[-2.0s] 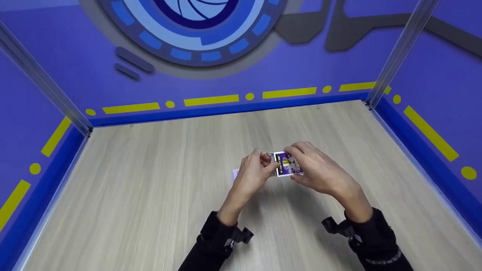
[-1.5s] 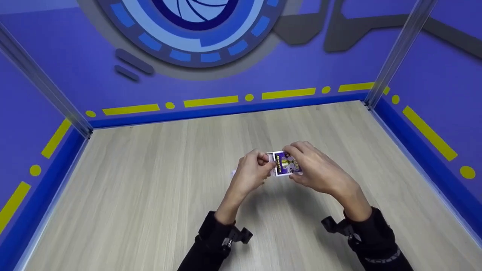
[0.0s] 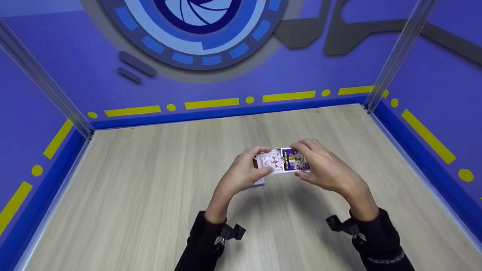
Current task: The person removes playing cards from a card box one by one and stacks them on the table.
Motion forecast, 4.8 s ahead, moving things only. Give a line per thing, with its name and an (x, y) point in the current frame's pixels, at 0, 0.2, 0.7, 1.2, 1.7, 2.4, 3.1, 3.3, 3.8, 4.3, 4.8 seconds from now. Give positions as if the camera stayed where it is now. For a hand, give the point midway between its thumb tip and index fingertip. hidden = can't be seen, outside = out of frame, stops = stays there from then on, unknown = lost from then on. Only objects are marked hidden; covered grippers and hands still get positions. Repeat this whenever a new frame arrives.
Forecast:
purple card box: (296, 159) (296, 160) (305, 154) (314, 151) (313, 153) (313, 153) (313, 153) (313, 153) (314, 153) (299, 158) (286, 162)
pink-backed playing card: (270, 161) (271, 162) (254, 157) (243, 158) (249, 167) (252, 174) stops
left hand: (273, 162) (277, 167) (254, 160) (244, 163) (250, 172) (252, 181) (251, 183) (250, 183) (257, 158) (279, 160) (273, 164)
right hand: (295, 164) (295, 165) (305, 158) (316, 156) (315, 158) (314, 158) (314, 159) (314, 159) (315, 157) (299, 161) (288, 164)

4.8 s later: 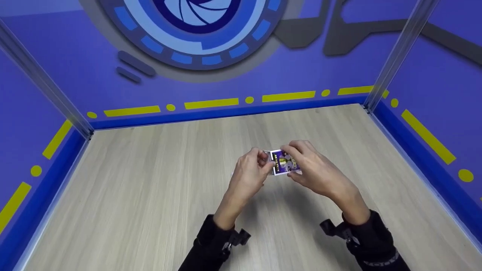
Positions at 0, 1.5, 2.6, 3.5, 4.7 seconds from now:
purple card box: (285, 162) (283, 163) (289, 160) (306, 151) (304, 152)
pink-backed playing card: hidden (260, 167) (256, 170) (244, 157) (251, 179)
left hand: (273, 164) (267, 163) (275, 167) (249, 155) (249, 179)
right hand: (287, 164) (285, 165) (289, 164) (306, 155) (305, 157)

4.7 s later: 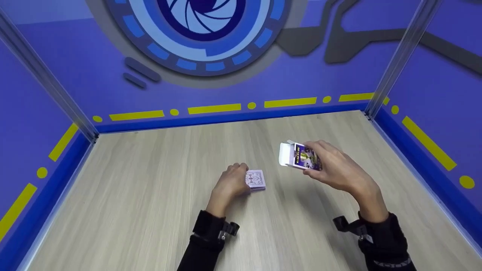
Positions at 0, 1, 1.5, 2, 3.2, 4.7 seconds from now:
purple card box: (305, 157) (304, 157) (305, 156) (300, 161) (291, 167) (302, 160)
pink-backed playing card: hidden hidden hidden hidden (274, 168) (260, 159)
left hand: (250, 183) (250, 188) (252, 184) (280, 163) (275, 165) (259, 163)
right hand: (306, 161) (305, 161) (306, 162) (301, 165) (294, 170) (304, 163)

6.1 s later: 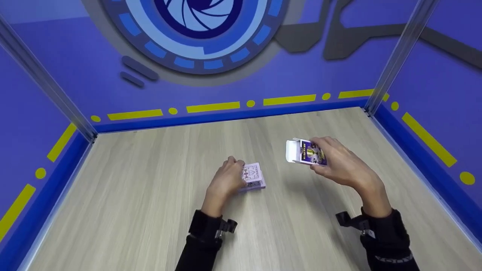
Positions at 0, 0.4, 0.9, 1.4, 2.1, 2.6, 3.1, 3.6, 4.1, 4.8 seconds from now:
purple card box: (312, 153) (311, 153) (310, 154) (310, 154) (306, 156) (295, 161) (292, 165) (291, 165) (293, 164) (296, 162)
pink-backed playing card: (251, 173) (256, 177) (255, 179) (255, 179) (246, 180) (239, 181) (239, 181) (239, 181) hidden hidden
left hand: (247, 178) (250, 184) (250, 187) (250, 187) (273, 159) (281, 164) (281, 169) (280, 168) (274, 164) (278, 170)
right hand: (313, 156) (312, 157) (312, 158) (312, 158) (307, 160) (297, 165) stops

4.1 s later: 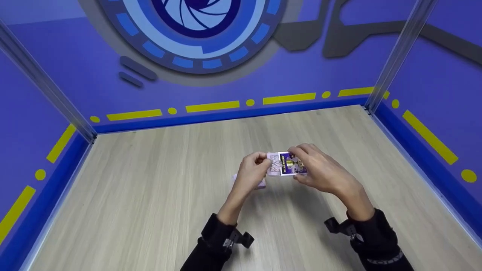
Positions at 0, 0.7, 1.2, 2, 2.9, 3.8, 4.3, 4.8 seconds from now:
purple card box: (293, 163) (296, 162) (303, 158) (311, 154) (310, 154) (310, 154) (299, 160) (292, 164)
pink-backed playing card: (273, 164) (271, 166) (259, 164) (252, 171) (257, 179) (244, 181) stops
left hand: (273, 164) (278, 169) (264, 165) (256, 172) (258, 182) (262, 162) (280, 162) (280, 165)
right hand: (294, 167) (296, 166) (305, 161) (313, 157) (312, 158) (311, 158) (300, 164) (295, 168)

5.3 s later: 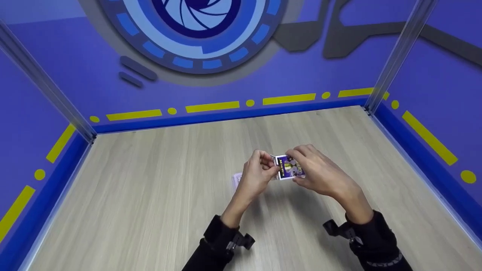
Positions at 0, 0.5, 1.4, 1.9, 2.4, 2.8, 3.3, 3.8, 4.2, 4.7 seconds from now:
purple card box: (290, 166) (292, 164) (293, 164) (303, 156) (312, 151) (310, 152) stops
pink-backed playing card: hidden (274, 166) (271, 165) (259, 157) (246, 158) (252, 171) (255, 177) stops
left hand: (277, 167) (276, 164) (274, 170) (258, 161) (245, 163) (250, 176) (252, 184) (250, 186) (250, 185) (260, 162)
right hand: (293, 169) (294, 168) (294, 167) (305, 159) (314, 155) (312, 156) (312, 157) stops

